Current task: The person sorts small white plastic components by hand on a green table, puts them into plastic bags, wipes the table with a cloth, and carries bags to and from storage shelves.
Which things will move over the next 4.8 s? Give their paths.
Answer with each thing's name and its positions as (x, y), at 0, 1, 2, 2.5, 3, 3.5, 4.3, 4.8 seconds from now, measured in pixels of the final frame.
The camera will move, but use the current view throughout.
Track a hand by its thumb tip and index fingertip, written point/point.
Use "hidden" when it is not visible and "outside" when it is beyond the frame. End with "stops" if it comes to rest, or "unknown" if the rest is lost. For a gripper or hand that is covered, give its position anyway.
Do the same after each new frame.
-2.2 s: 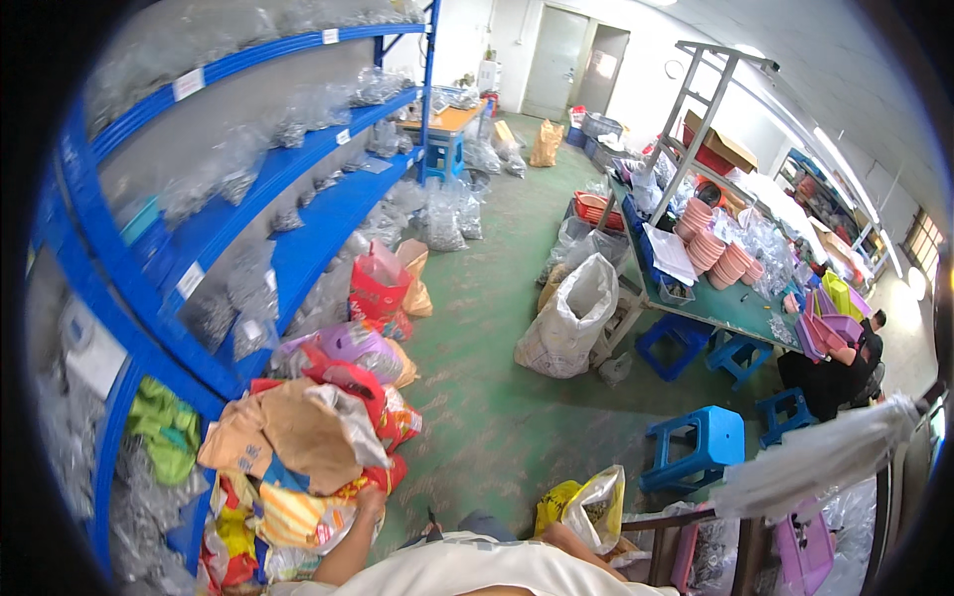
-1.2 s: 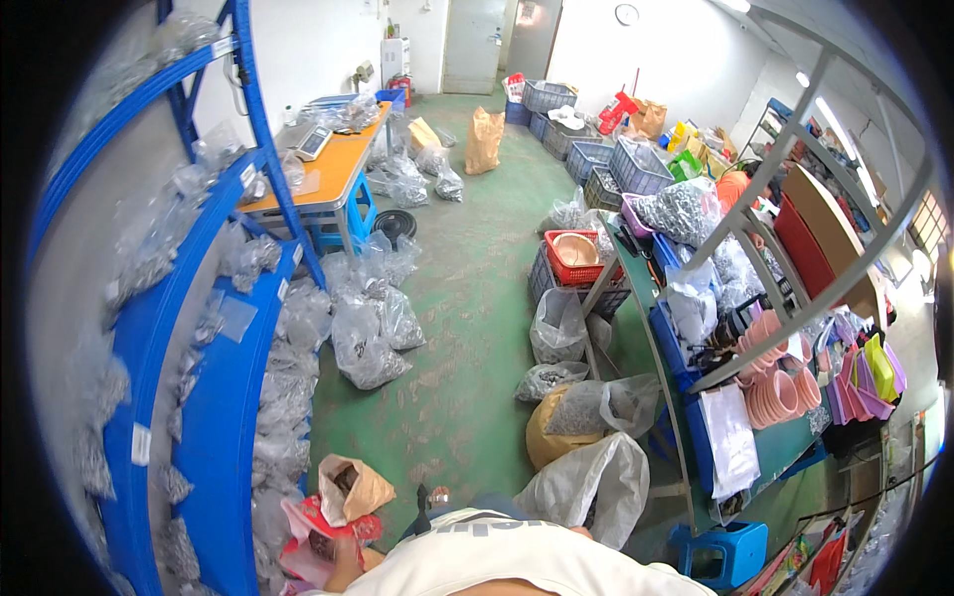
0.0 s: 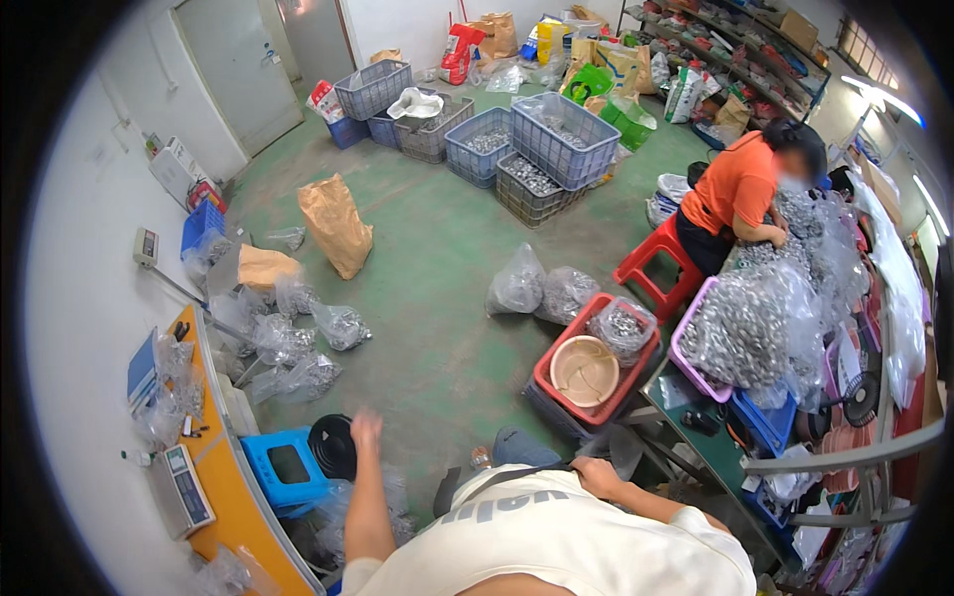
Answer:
left hand: (366, 413)/(365, 407) (421, 261)/(420, 263) (468, 241)/(470, 243) (470, 249)/(474, 252) (478, 250)/(482, 254) (471, 255)/(475, 257) (424, 260)/(427, 260) (404, 242)/(407, 243)
right hand: (578, 471)/(573, 468) (548, 149)/(554, 137) (468, 35)/outside (524, 55)/(554, 5) (557, 52)/(579, 10) (654, 196)/(654, 194) (524, 372)/(527, 368) (494, 305)/(494, 306)

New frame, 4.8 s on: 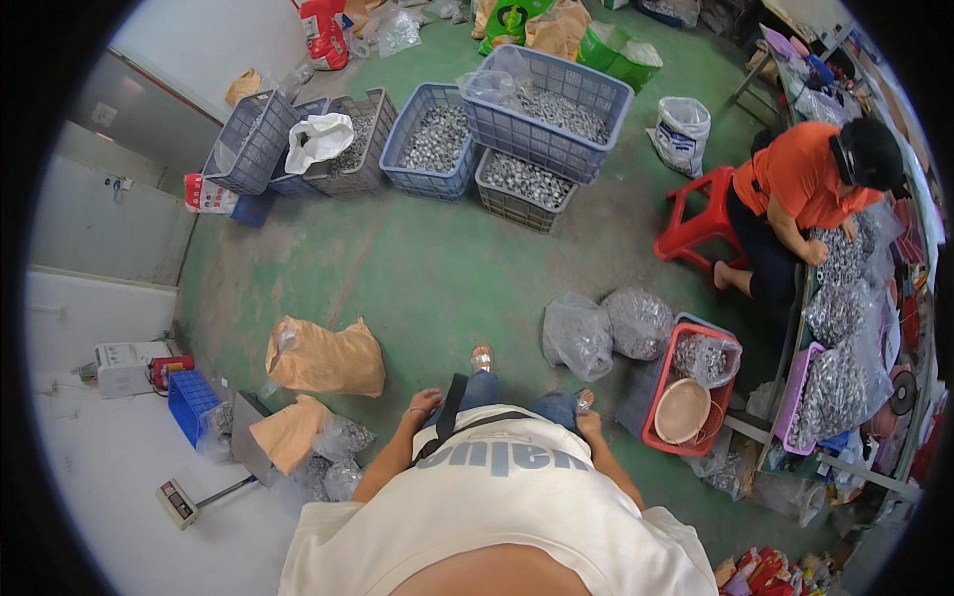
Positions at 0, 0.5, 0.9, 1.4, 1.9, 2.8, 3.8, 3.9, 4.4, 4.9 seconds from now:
large clear bag of metal rings: (486, 86) (486, 86) (486, 86) (486, 86) (486, 86) (496, 107) (502, 89) (504, 87) (568, 75) (595, 111)
left hand: (441, 398)/(441, 391) (421, 388)/(424, 385) (413, 334)/(413, 332) (455, 277)/(436, 273) (451, 272)/(433, 265) (480, 119)/(482, 119) (487, 77)/(486, 67) (482, 74)/(480, 63) (515, 75)/(493, 63) (505, 74)/(499, 80)
right hand: (583, 415)/(580, 411) (549, 350)/(544, 346) (538, 304)/(536, 302) (490, 295)/(503, 289) (476, 285)/(492, 280) (478, 265)/(494, 263) (509, 95)/(508, 102) (512, 94)/(512, 101) (586, 97)/(587, 99) (624, 131)/(619, 146)

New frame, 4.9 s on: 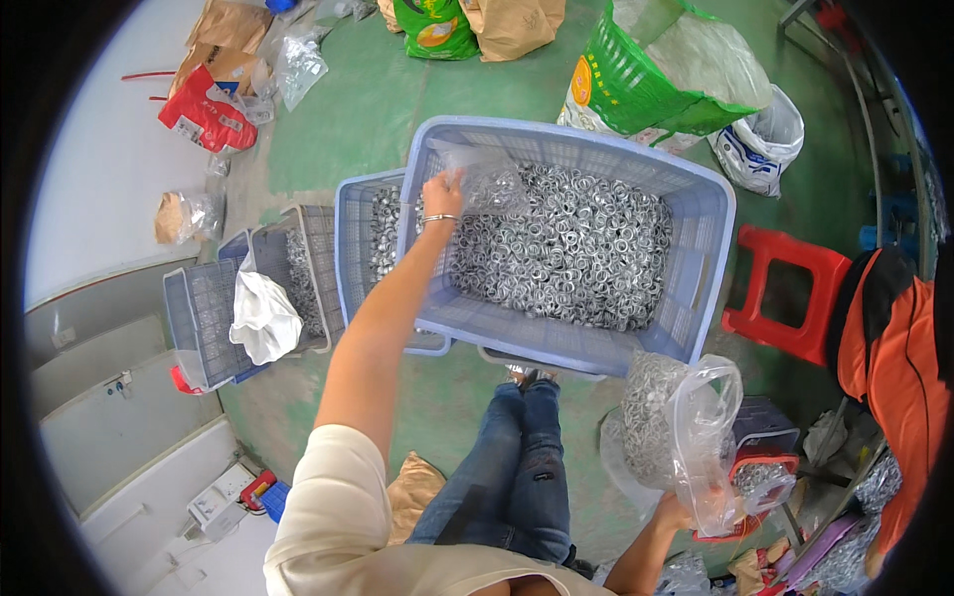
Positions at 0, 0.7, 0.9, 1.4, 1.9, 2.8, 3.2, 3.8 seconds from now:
large clear bag of metal rings: (674, 425) (664, 459) (653, 506) outside outside outside outside outside
small clear bag of metal rings: (486, 182) (437, 328) (406, 423) (431, 444) (474, 455) (678, 565) (713, 570) (786, 544)
left hand: (460, 170)/(454, 179) (368, 329)/(385, 314) (348, 433)/(362, 421) (409, 428)/(407, 419) (479, 438)/(466, 432) (686, 561)/(684, 556) (721, 567)/(717, 564) (792, 540)/(787, 539)
right hand: (713, 486)/(703, 464) (704, 498)/(676, 487) (685, 544)/(672, 523) outside outside outside outside outside

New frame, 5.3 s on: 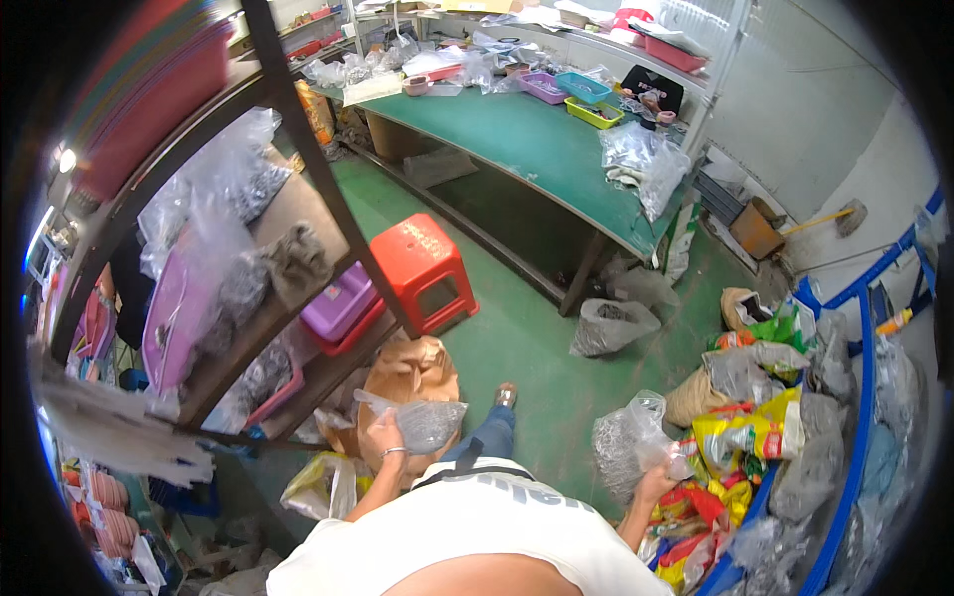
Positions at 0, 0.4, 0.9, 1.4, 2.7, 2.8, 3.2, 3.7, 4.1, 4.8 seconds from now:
large clear bag of metal rings: (632, 444) (638, 289) (608, 186) (591, 183) hidden hidden hidden (592, 172) (592, 172) hidden
small clear bag of metal rings: (420, 425) (472, 282) (485, 275) (490, 293) (473, 314) (471, 312) (468, 308) (496, 193) (548, 134) (547, 125)
left hand: (390, 411)/(395, 416) (454, 281)/(458, 283) (471, 276)/(479, 288) (479, 300)/(490, 310) (458, 294)/(470, 302) (456, 294)/(467, 301) (458, 285)/(468, 297) (486, 178)/(490, 191) (554, 125)/(554, 128) (528, 121)/(528, 118)
right hand: (664, 460)/(674, 445) (675, 275)/(676, 279) (626, 157)/(628, 164) (600, 162)/(604, 157) (496, 184)/(493, 166) (497, 183)/(493, 165) (511, 191)/(504, 180) (577, 206)/(574, 189) (575, 195)/(576, 185) (525, 166)/(526, 167)

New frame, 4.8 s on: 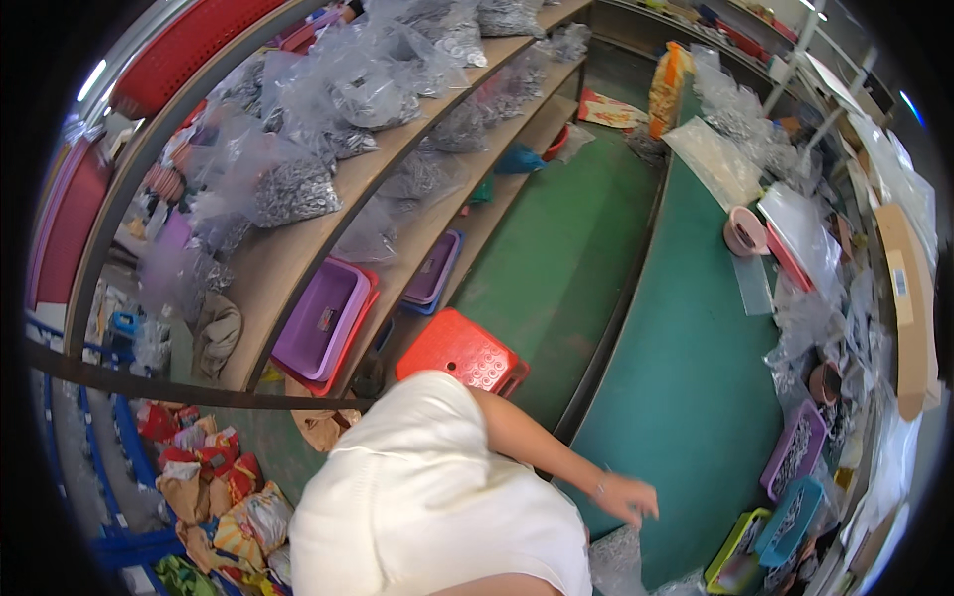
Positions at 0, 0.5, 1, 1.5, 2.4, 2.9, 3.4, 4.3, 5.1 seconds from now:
clear bag of small grey parts: (422, 176) (422, 176) (422, 176) (454, 162) (463, 160) (469, 150) (469, 145) (471, 153) (484, 163)
clear bag of silver metal pieces: hidden (462, 130) (462, 130) (474, 145) (478, 142) (480, 141) (482, 152) (499, 152) (513, 121)
left hand: (633, 527)/(652, 517) (375, 198)/(360, 219) (399, 183)/(389, 196) (387, 170)/(377, 179) (451, 150)/(444, 161) (450, 145)/(444, 150) (457, 147)/(453, 152) (465, 152)/(473, 156) (511, 126)/(511, 130)
right hand: (569, 517)/(581, 511) (607, 392)/(609, 390) (503, 167)/(515, 146) (435, 126)/(436, 125) (454, 142)/(447, 141) (461, 152)/(455, 150) (461, 153)/(458, 151) (488, 119)/(485, 124) (519, 144)/(491, 140)

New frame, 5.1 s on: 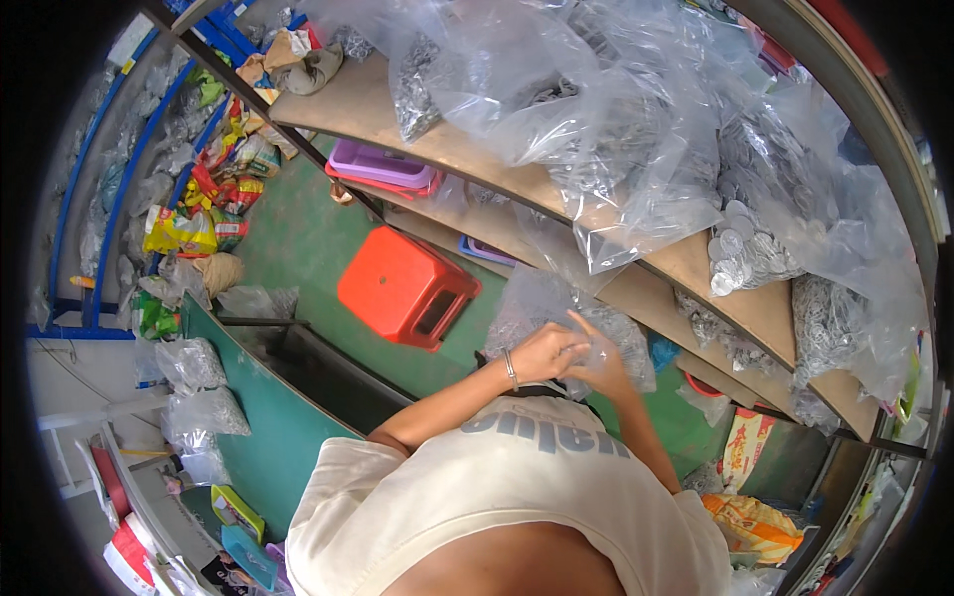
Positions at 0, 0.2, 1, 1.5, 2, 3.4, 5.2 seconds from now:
clear bag of small grey parts: (532, 310) (514, 326) (588, 359) (659, 388) (650, 398) (652, 406) (517, 372)
clear bag of silver metal pieces: (622, 350) (598, 364) (641, 418) (674, 446) (662, 454) (649, 462) (564, 360)
mostly empty clear bag of parts: (563, 246) (563, 246) (563, 246) (563, 246) (563, 246) (613, 268) (420, 349)
left hand: (583, 350)/(584, 350) (584, 379)/(584, 378) (577, 379)/(590, 375) (637, 430)/(646, 430) (668, 345)/(665, 308) (665, 235)/(666, 235) (364, 381)/(354, 370)
right hand: (566, 360)/(573, 319) (553, 371)/(555, 361) (606, 397)/(602, 401) (632, 425)/(653, 411) (623, 437)/(634, 427) (634, 445)/(632, 445) (514, 334)/(529, 325)

